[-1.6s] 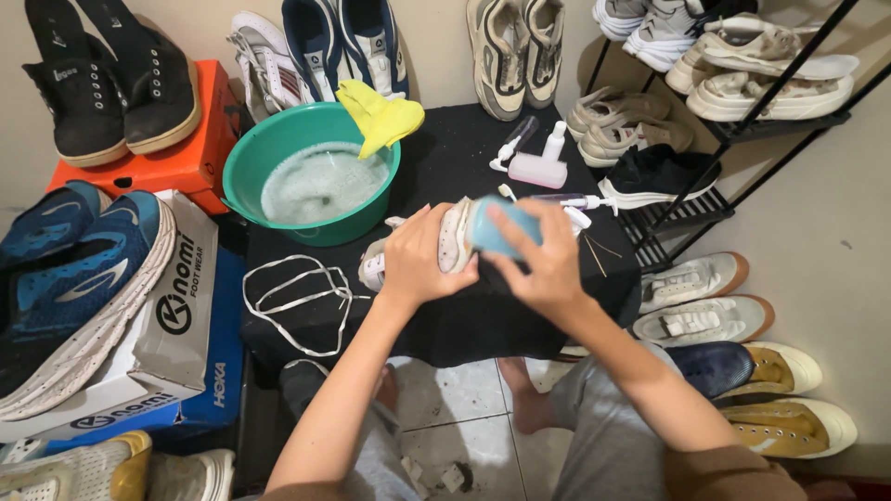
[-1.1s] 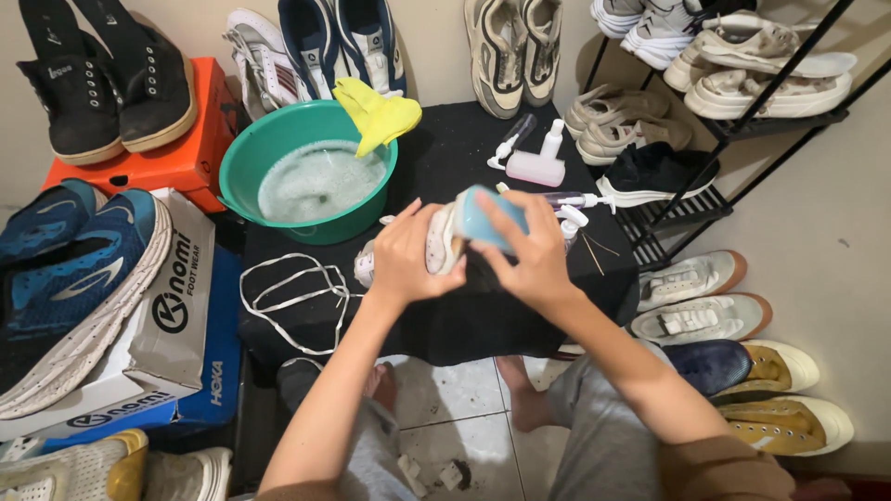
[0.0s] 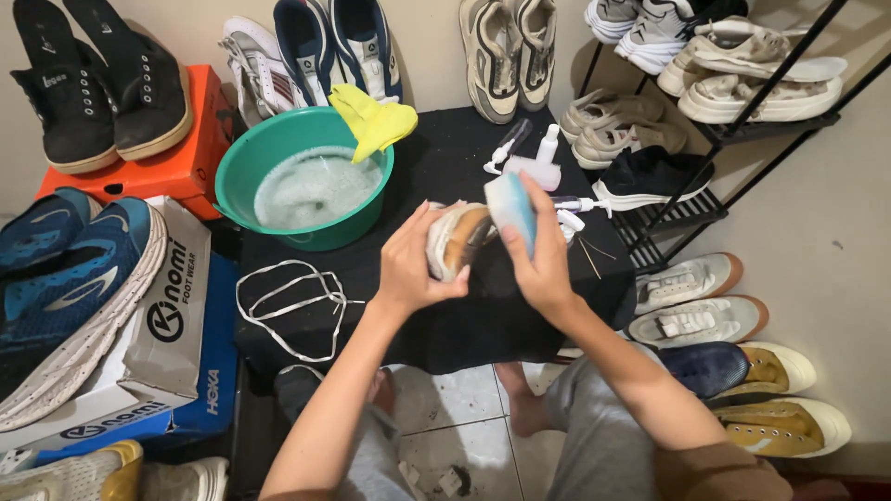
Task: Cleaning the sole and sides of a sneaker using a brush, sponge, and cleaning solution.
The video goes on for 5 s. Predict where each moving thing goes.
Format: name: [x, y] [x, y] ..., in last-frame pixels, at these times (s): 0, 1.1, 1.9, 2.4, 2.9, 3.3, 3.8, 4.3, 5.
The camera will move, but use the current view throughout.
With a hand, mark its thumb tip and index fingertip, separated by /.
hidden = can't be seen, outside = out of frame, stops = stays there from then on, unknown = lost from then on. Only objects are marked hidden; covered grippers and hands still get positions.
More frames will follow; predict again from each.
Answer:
white sneaker with brown sole: [452, 241] [435, 249] [442, 243] [435, 243] [425, 240] [424, 240] [428, 242] [430, 244] [438, 245]
light blue scrub brush: [511, 213] [473, 244] [488, 214] [470, 232] [456, 236] [458, 225] [458, 236] [466, 229] [475, 226]
left hand: [478, 270]/[446, 210] [458, 288]/[436, 222] [469, 273]/[436, 213] [467, 271]/[433, 213] [459, 264]/[418, 208] [457, 262]/[417, 209] [462, 267]/[423, 212] [464, 270]/[428, 214] [457, 257]/[429, 202]
right hand: [506, 226]/[524, 174] [459, 268]/[469, 224] [482, 238]/[504, 188] [465, 262]/[485, 213] [452, 263]/[466, 217] [457, 254]/[472, 204] [451, 260]/[471, 215] [458, 256]/[473, 214] [461, 247]/[473, 206]

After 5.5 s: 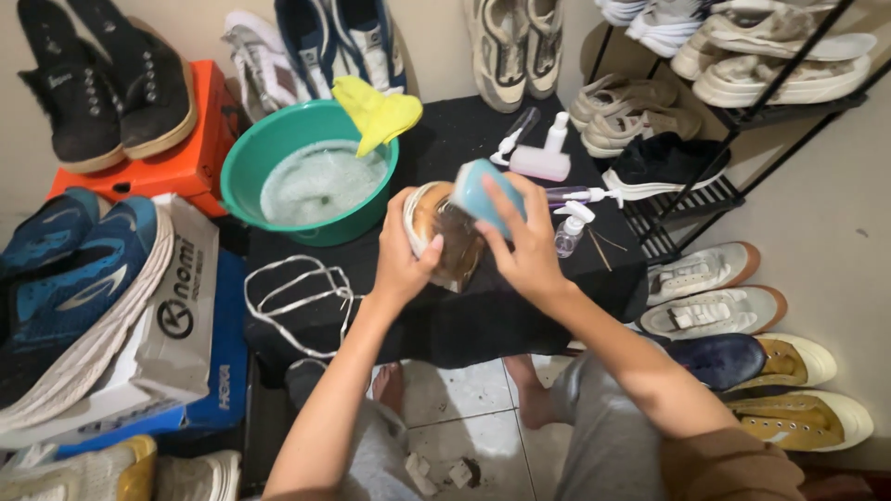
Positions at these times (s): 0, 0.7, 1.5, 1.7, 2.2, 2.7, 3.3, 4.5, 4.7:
light blue scrub brush: [489, 196] [481, 217] [495, 210] [486, 222] [491, 216] [497, 211] [491, 212] [497, 202] [486, 215]
left hand: [445, 239]/[416, 186] [452, 254]/[422, 198] [458, 255]/[424, 198] [458, 255]/[425, 200] [460, 255]/[426, 199] [463, 252]/[427, 199] [460, 248]/[424, 197] [427, 214]/[422, 176] [423, 214]/[421, 175]
right hand: [471, 228]/[476, 184] [467, 247]/[470, 206] [478, 236]/[482, 192] [471, 246]/[473, 204] [477, 242]/[481, 195] [482, 235]/[488, 186] [476, 241]/[484, 193] [479, 231]/[488, 184] [472, 241]/[475, 196]

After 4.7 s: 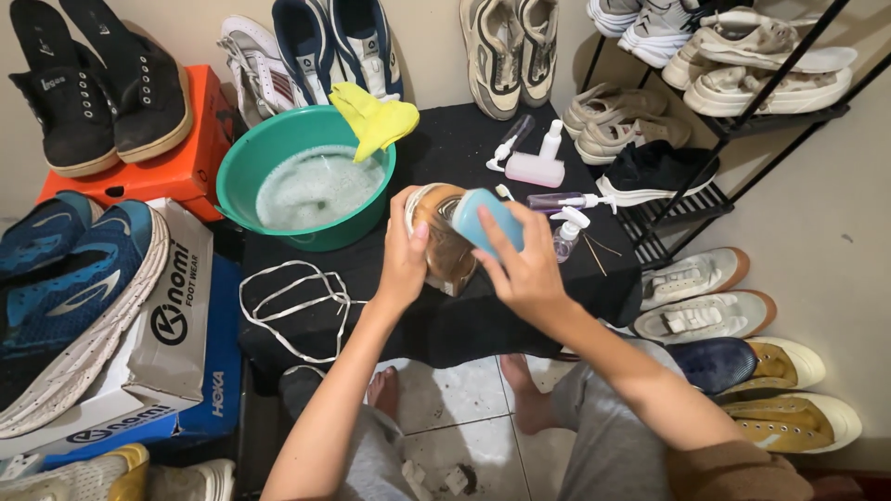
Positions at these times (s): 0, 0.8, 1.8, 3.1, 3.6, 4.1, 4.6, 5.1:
light blue scrub brush: [487, 223] [475, 237] [490, 222] [486, 227] [488, 235] [479, 228] stops
right hand: [473, 249]/[477, 203] [464, 259]/[458, 228] [473, 244]/[473, 208] [468, 251]/[470, 217] stops

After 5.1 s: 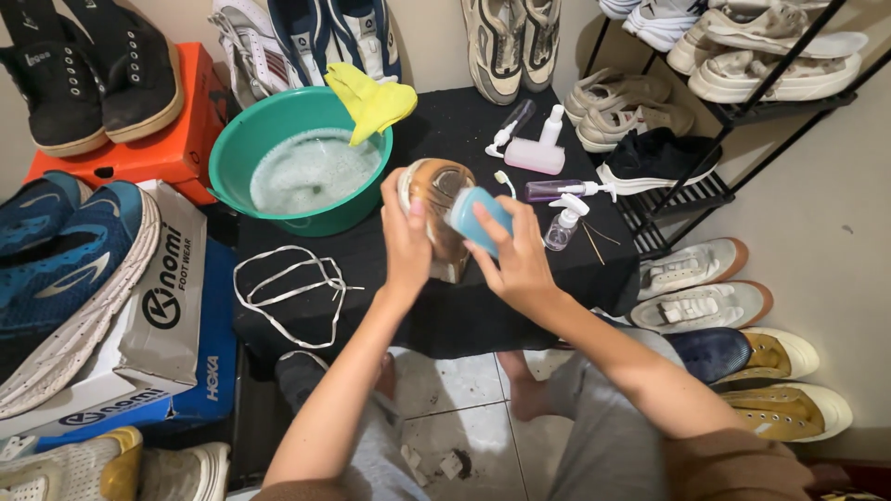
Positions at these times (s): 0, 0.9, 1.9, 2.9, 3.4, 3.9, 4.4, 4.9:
light blue scrub brush: [479, 220] [491, 214] [495, 211] [493, 224] [493, 223] [490, 221] [485, 225] [491, 220]
left hand: [419, 198]/[411, 164] [432, 203]/[418, 169] [441, 203]/[422, 171] [441, 203]/[423, 170] [436, 205]/[419, 172] [429, 202]/[415, 172] [421, 199]/[407, 169] [438, 204]/[419, 170]

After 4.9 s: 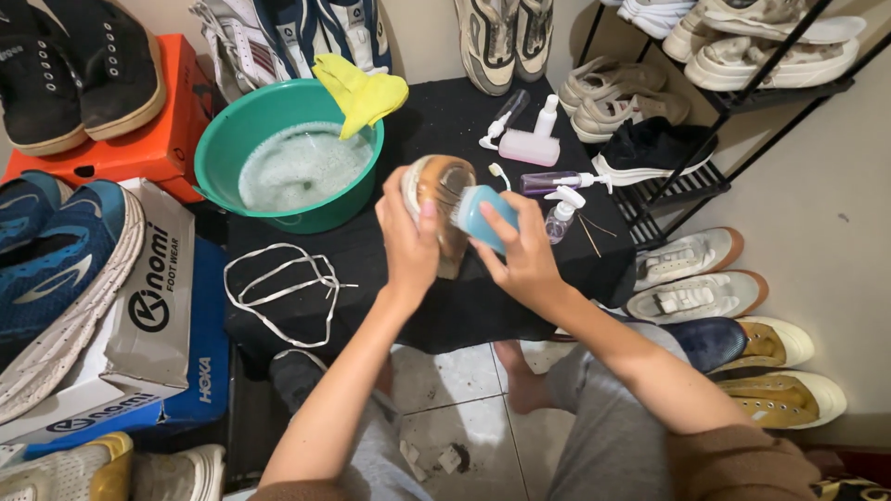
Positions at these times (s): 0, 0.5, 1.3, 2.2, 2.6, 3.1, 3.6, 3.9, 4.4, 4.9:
light blue scrub brush: [484, 217] [491, 219] [480, 232] [483, 221] [482, 221] [477, 228] [473, 235] [473, 232] [476, 231] [484, 214]
right hand: [473, 237]/[478, 203] [474, 239]/[484, 203] [468, 247]/[470, 215] [466, 241]/[472, 203] [466, 241]/[472, 203] [462, 247]/[465, 209] [461, 252]/[459, 219] [461, 249]/[460, 216] [464, 249]/[459, 214] [470, 238]/[475, 200]

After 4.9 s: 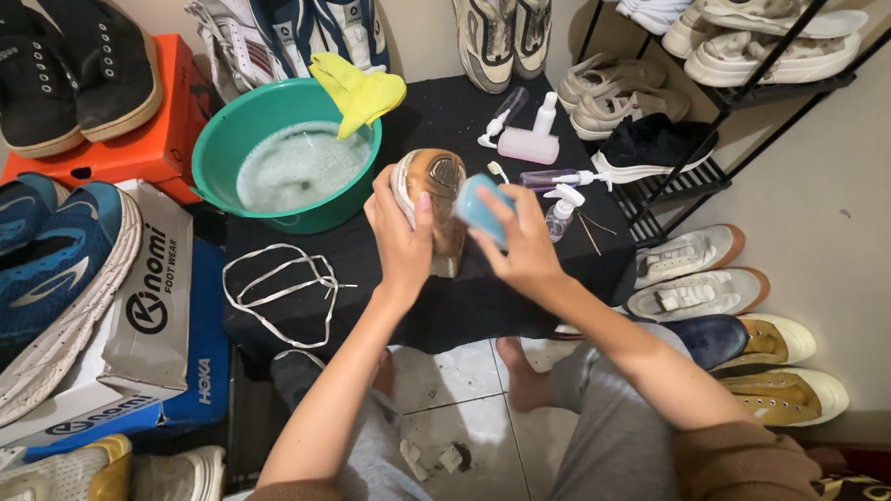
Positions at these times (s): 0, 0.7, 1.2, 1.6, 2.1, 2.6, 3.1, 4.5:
white sneaker with brown sole: [434, 206] [432, 205] [434, 206] [434, 205] [431, 207] [429, 203] [426, 206] [453, 218]
light blue scrub brush: [483, 210] [477, 217] [475, 233] [475, 234] [480, 213] [475, 220] [472, 222] [508, 196]
left hand: [424, 197]/[402, 169] [421, 194]/[396, 167] [424, 197]/[400, 169] [423, 200]/[400, 170] [416, 196]/[397, 168] [413, 192]/[394, 164] [401, 193]/[390, 164] [453, 222]/[437, 179]
right hand: [469, 235]/[473, 196] [464, 240]/[468, 200] [462, 249]/[464, 212] [463, 252]/[464, 215] [468, 236]/[474, 193] [464, 243]/[467, 200] [462, 243]/[461, 203] [487, 218]/[511, 174]

